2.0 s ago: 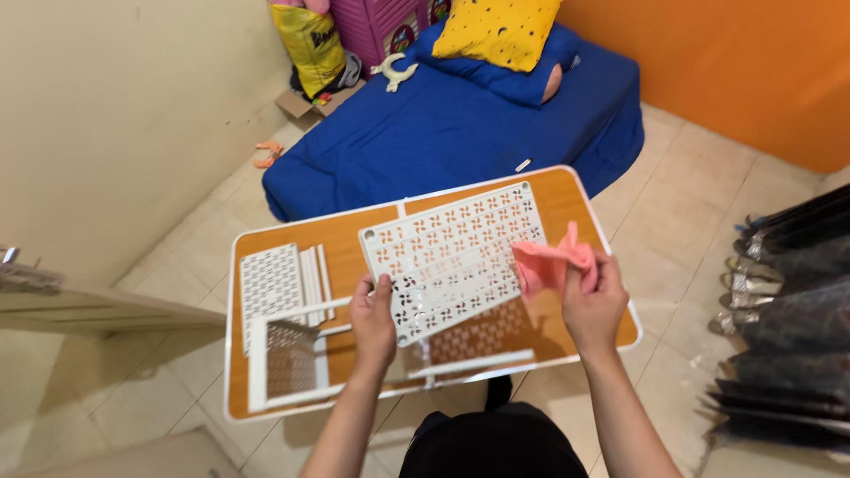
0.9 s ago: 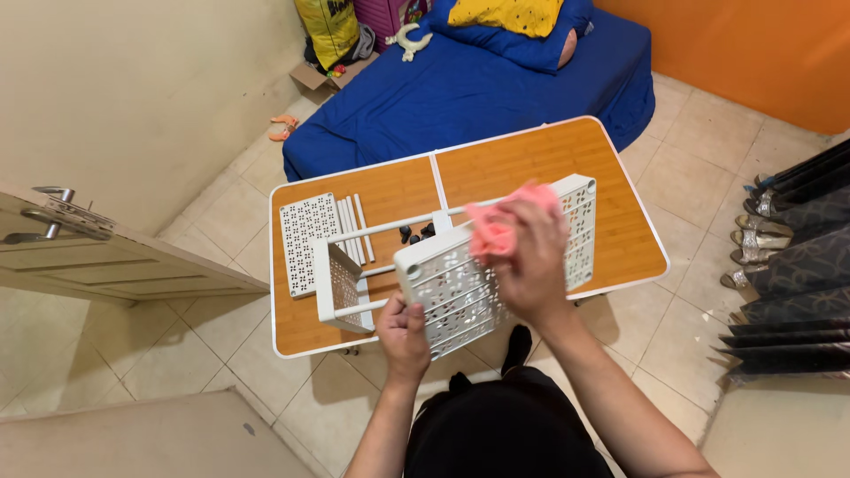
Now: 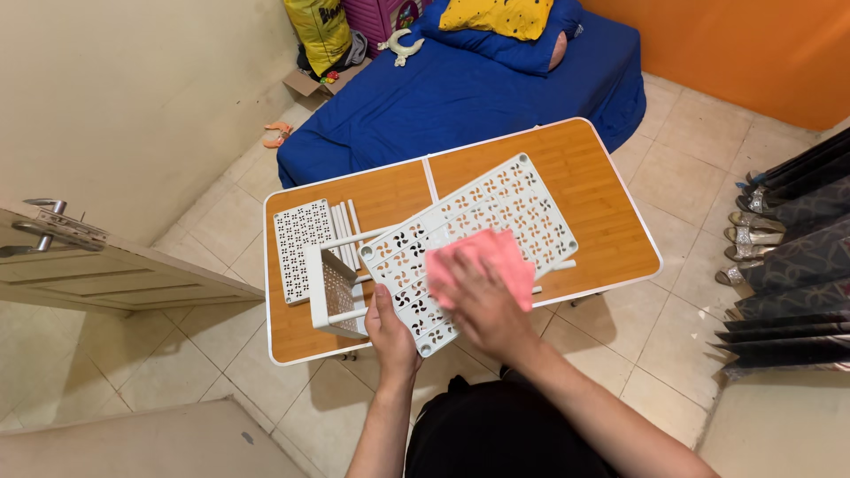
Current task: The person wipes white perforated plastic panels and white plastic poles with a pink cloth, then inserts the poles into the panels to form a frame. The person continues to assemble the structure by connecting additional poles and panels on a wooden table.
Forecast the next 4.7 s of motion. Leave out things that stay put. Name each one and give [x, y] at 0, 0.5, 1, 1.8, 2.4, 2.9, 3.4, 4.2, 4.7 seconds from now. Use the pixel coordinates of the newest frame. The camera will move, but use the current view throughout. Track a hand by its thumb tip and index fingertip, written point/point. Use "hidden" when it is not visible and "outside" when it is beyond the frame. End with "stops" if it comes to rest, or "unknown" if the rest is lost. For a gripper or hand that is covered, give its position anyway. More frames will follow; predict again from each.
pink cloth: [479, 268] [522, 229] [465, 301] [551, 257] [503, 339] [455, 324] [517, 295] [479, 309] [537, 278]
white perforated plastic tray: [467, 252] [483, 278] [458, 247] [434, 269] [444, 342] [485, 322] [423, 317] [441, 322] [432, 311]
left hand: [377, 287]/[401, 272] [391, 295]/[419, 291] [359, 292]/[386, 274] [348, 293]/[359, 279] [397, 326]/[411, 292] [431, 348]/[442, 327] [326, 322]/[355, 324] [340, 333]/[342, 356] [326, 316]/[342, 337]
right hand: [447, 302]/[433, 273] [482, 242]/[475, 220] [444, 347]/[421, 324] [522, 261]/[531, 227] [505, 368]/[471, 321] [422, 366]/[419, 301] [504, 298]/[487, 270] [453, 322]/[451, 290] [517, 273]/[511, 266]

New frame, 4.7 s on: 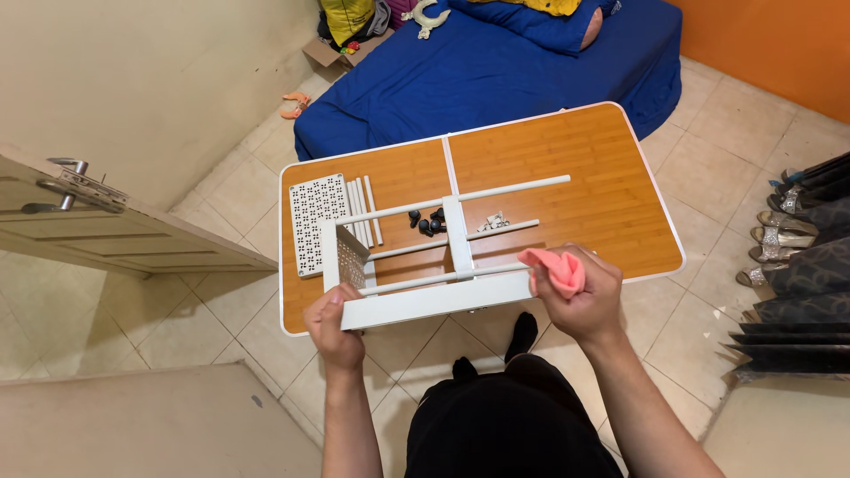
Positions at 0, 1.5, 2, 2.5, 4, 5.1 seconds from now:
pink cloth: [556, 270] [477, 304] [475, 297] [479, 314] [438, 298] [427, 335]
white perforated plastic tray: [445, 297] [480, 291] [433, 309] [434, 323] [515, 270] [484, 264]
left hand: [337, 297]/[353, 318] [444, 290]/[454, 271] [375, 292]/[381, 281] [387, 298]/[397, 293] [392, 292]/[398, 256] [360, 299]/[378, 264]
right hand: [536, 263]/[530, 256] [472, 319]/[455, 288] [465, 312]/[465, 274] [469, 331]/[462, 301] [435, 329]/[421, 310] [447, 359]/[436, 343]

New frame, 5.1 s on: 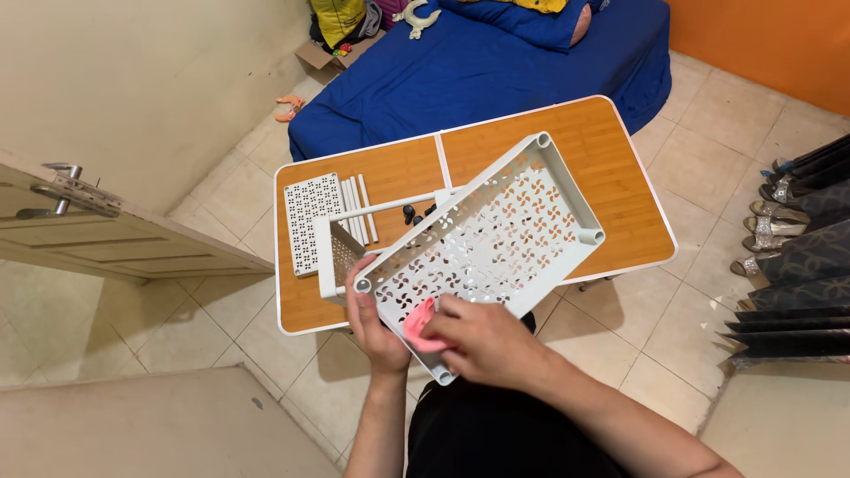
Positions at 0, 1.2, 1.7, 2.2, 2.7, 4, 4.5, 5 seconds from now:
pink cloth: [424, 327] [434, 328] [539, 189] [473, 251] [518, 236] [525, 180] [428, 284] [560, 179]
white perforated plastic tray: [478, 256] [465, 259] [461, 264] [552, 228] [519, 193] [483, 244] [497, 240] [515, 235]
left hand: [356, 291]/[374, 258] [342, 291]/[361, 256] [339, 287]/[362, 254] [450, 242]/[456, 215] [423, 234]/[421, 208] [372, 264]/[384, 234] [382, 253]/[398, 228] [414, 250]/[422, 224]
right hand: [443, 350]/[432, 335] [458, 340]/[437, 327] [542, 224]/[540, 186] [485, 276]/[469, 242] [550, 244]/[533, 234] [525, 195]/[514, 165] [443, 303]/[418, 279] [559, 172]/[558, 159]

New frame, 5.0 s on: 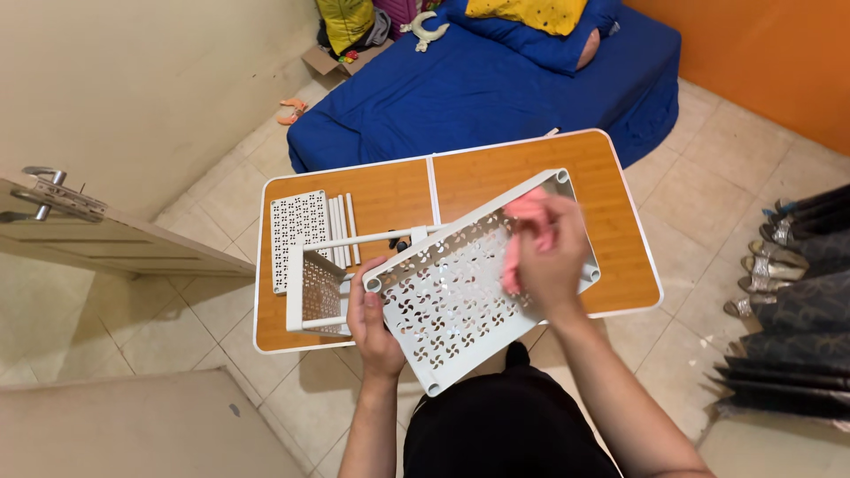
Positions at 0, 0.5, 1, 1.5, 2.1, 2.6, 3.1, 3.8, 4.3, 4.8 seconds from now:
pink cloth: [526, 226] [461, 277] [445, 324] [490, 228] [379, 359] [537, 290] [579, 244] [559, 228] stops
white perforated plastic tray: [478, 279] [526, 259] [456, 261] [426, 293] [437, 287] [410, 239] [482, 206] [524, 189] [598, 168] [586, 197]
white plastic rack frame with poles: [343, 276] [343, 276] [343, 276] [343, 276] [343, 276] [343, 276] [343, 276] [343, 276] [343, 276] [419, 265]
left hand: [370, 291]/[384, 261] [422, 273]/[429, 245] [346, 294]/[355, 260] [303, 310]/[327, 275] [322, 308]/[337, 279] [307, 297]/[311, 264] [394, 247]/[394, 224] [494, 227]/[464, 206] [616, 249]/[584, 198] [542, 303]/[526, 289]
right hand: [527, 216]/[526, 203] [455, 282]/[442, 261] [461, 330]/[445, 322] [497, 233]/[490, 216] [400, 367]/[378, 354] [540, 278]/[532, 260] [582, 239]/[581, 221] [581, 206]/[586, 179] [581, 204]/[585, 187] [581, 239]/[585, 220]

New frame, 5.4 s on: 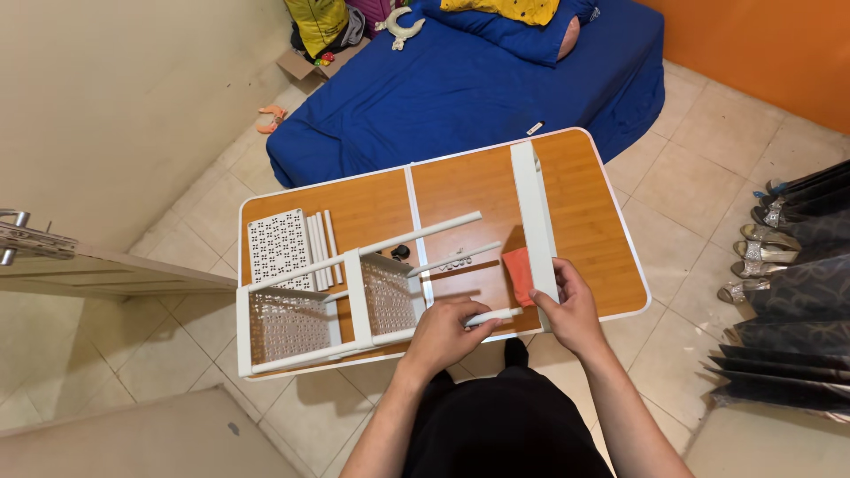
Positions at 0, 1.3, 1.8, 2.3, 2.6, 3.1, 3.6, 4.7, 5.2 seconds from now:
white perforated plastic tray: [534, 232] [535, 261] [531, 266] [524, 269] [524, 279] [519, 271] [513, 259] stops
white plastic rack frame with poles: [372, 299] [394, 289] [409, 288] [406, 289] [403, 288] [389, 281] [381, 276] stops
left hand: [498, 323]/[488, 313] [510, 323]/[510, 313] [522, 321]/[518, 310] [525, 320]/[517, 313] [508, 291]/[502, 279] [485, 238]/[484, 218] stops
right hand: [532, 289]/[536, 264] [520, 320]/[523, 306] [536, 319]/[535, 310] [529, 318]/[526, 312] [526, 323]/[521, 316] [539, 253]/[530, 247] [506, 241]/[516, 211] [506, 245]/[515, 217] [503, 250]/[516, 215]

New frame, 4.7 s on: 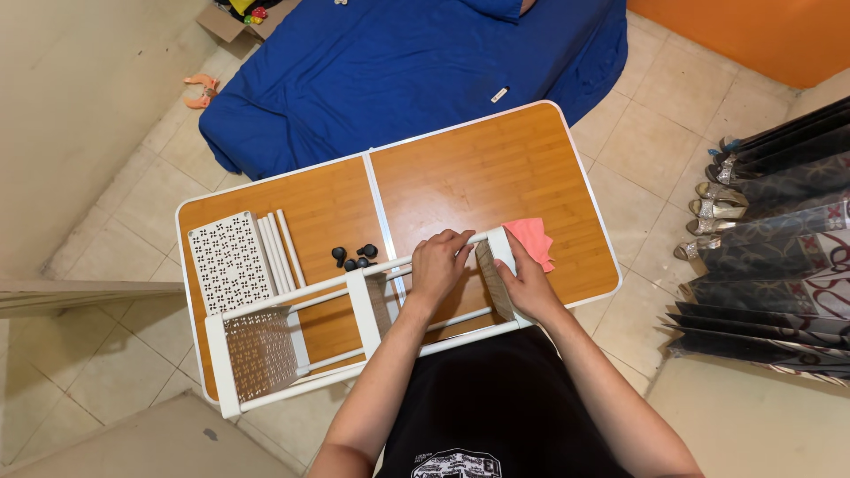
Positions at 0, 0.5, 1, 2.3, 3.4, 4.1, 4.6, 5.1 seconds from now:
left hand: [470, 246]/[473, 233] [474, 247]/[475, 234] [477, 250]/[478, 238] [477, 252]/[478, 239] [478, 253]/[477, 244] [492, 295]/[490, 285] [495, 349]/[490, 321] [506, 344]/[509, 331]
right hand: [494, 261]/[502, 229] [491, 267]/[503, 229] [497, 269]/[505, 232] [495, 279]/[508, 236] [494, 283]/[504, 238] [501, 292]/[504, 279] [516, 308]/[511, 303] [520, 335]/[520, 325]

